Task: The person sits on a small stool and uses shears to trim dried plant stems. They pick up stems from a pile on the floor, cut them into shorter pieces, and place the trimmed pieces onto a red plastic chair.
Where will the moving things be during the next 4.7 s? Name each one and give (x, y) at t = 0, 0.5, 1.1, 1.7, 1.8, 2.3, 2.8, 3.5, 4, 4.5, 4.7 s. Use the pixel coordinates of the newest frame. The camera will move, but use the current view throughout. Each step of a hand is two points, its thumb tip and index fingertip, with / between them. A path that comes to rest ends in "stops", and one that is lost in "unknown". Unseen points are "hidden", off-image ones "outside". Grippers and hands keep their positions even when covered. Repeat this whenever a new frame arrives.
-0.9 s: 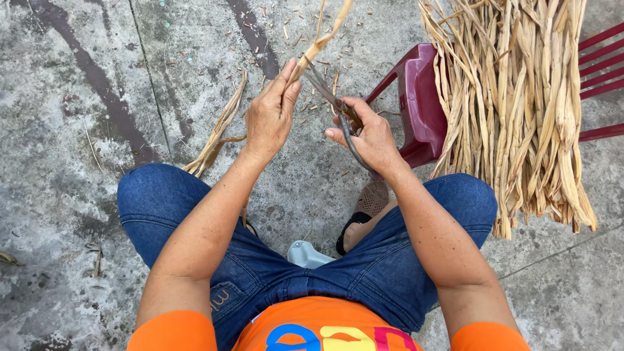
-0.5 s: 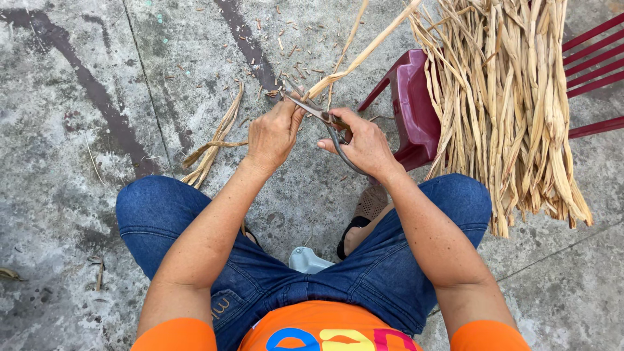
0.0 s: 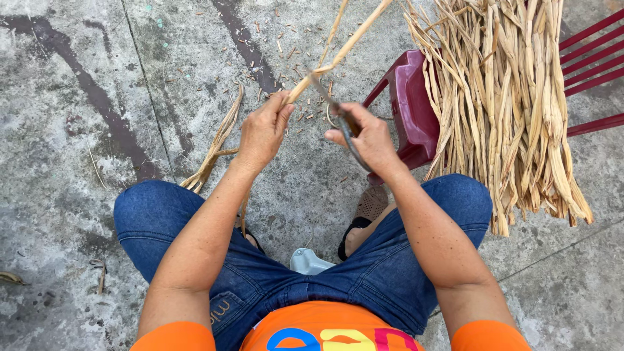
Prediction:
metal shears: (336, 109) (418, 86) (420, 81) (396, 100) (386, 107) (372, 111) (329, 146) (397, 115) (551, 100) hidden hidden
small bunch of dried stems: (290, 98) (258, 94) (252, 111) (251, 105) (251, 109) (256, 120) (229, 109) (375, 99) (561, 163) hidden hidden
left hand: (292, 105)/(289, 94) (260, 102)/(258, 88) (250, 120)/(251, 106) (249, 121)/(244, 109) (252, 123)/(247, 110) (260, 133)/(256, 120) (226, 95)/(238, 88) (251, 90)/(260, 78) (222, 97)/(224, 92) (183, 119)/(179, 118) (192, 138)/(183, 137)
right hand: (325, 136)/(337, 114) (393, 92)/(405, 73) (399, 91)/(405, 83) (375, 111)/(382, 96) (365, 121)/(371, 100) (353, 122)/(359, 111) (305, 150)/(310, 124) (388, 99)/(378, 103) (550, 122)/(563, 96) (536, 131)/(542, 106) (525, 123)/(535, 96)

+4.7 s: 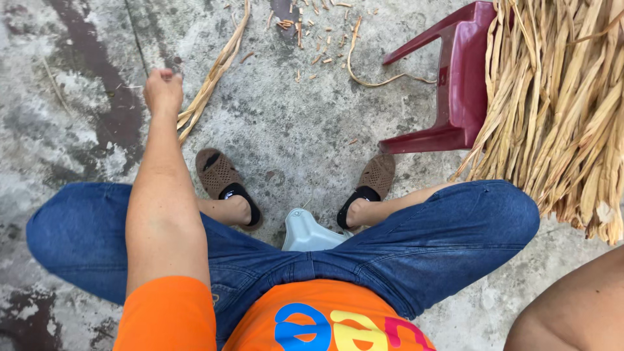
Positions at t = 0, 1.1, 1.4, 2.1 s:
metal shears: hidden (416, 90) (423, 82) (343, 121)
small bunch of dried stems: (214, 76) (233, 109) (302, 29) (288, 26)
left hand: (182, 66)/(171, 62) (245, 117)/(226, 117) (313, 43)/(313, 30) outside
right hand: (585, 123)/(612, 94) (405, 119)/(418, 84) (399, 101)/(418, 75) (323, 122)/(329, 102)

